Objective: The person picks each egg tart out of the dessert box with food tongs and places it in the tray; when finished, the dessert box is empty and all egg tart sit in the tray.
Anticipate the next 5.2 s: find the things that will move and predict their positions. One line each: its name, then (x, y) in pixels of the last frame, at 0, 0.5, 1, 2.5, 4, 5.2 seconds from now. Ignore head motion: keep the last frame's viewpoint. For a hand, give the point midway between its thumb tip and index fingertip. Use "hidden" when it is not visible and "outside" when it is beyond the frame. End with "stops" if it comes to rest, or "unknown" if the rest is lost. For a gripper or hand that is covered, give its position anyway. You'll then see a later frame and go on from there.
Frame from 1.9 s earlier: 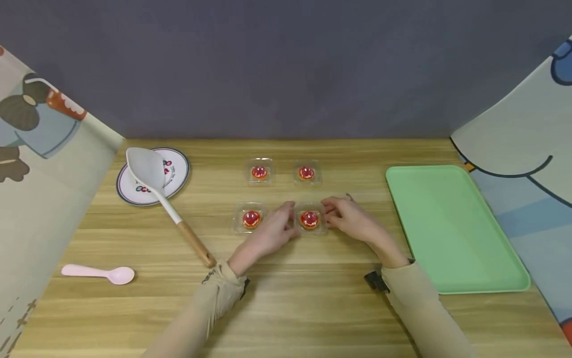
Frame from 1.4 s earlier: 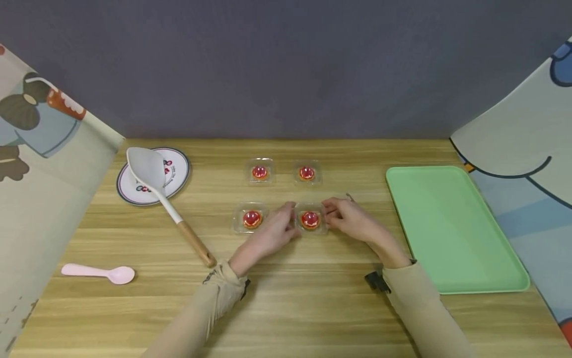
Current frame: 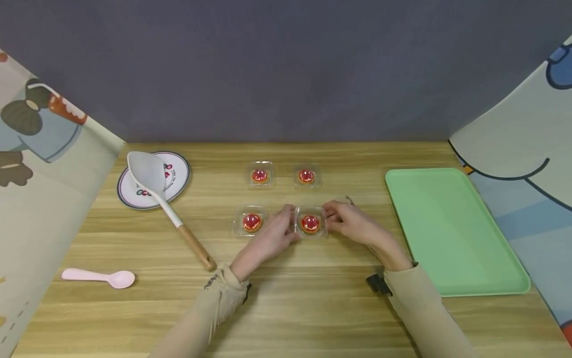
clear plastic dessert box lid: (310, 221) (311, 221) (310, 222) (312, 217) (310, 200) (344, 243)
left hand: (301, 226) (301, 226) (301, 224) (302, 217) (294, 199) (329, 237)
right hand: (325, 217) (326, 217) (326, 218) (326, 209) (331, 196) (359, 235)

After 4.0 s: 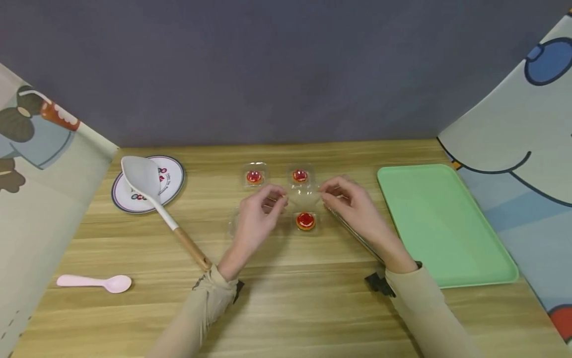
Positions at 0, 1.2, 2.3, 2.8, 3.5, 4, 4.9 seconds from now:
clear plastic dessert box lid: (303, 197) (338, 238) (340, 255) stops
left hand: (289, 198) (323, 234) (329, 252) (325, 253) (273, 221) (232, 207) (229, 218)
right hand: (324, 194) (353, 231) (354, 243) (353, 242) (353, 228) (315, 214) (262, 209)

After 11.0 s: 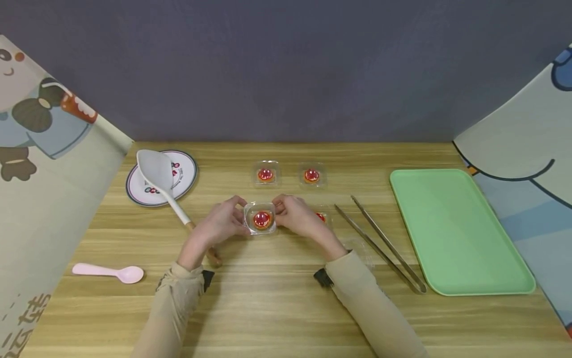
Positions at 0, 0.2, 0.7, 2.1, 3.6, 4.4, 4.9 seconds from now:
clear plastic dessert box lid: (260, 218) (261, 217) (261, 218) (239, 206) (225, 209) (223, 212) (222, 215)
left hand: (250, 222) (251, 222) (251, 221) (225, 206) (208, 200) (210, 207) (209, 210)
right hand: (274, 213) (275, 212) (274, 213) (255, 199) (237, 199) (239, 204) (229, 210)

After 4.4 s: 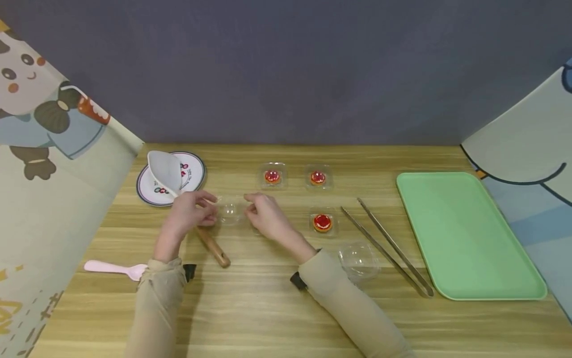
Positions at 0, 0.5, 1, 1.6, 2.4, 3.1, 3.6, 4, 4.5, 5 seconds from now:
left hand: (217, 207) (217, 210) (217, 211) (218, 212) (218, 211) (211, 202) (215, 189) (238, 182) (254, 179) (258, 179)
right hand: (246, 204) (236, 211) (236, 209) (236, 210) (236, 211) (246, 196) (264, 174) (275, 161) (282, 160) (284, 167)

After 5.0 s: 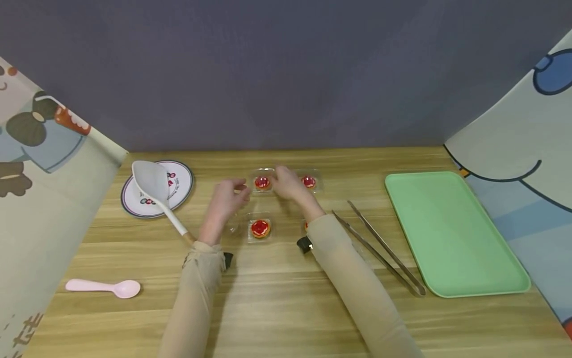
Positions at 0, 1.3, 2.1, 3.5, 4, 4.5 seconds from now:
right hand: (274, 172) (276, 184) (277, 185) (277, 177) stops

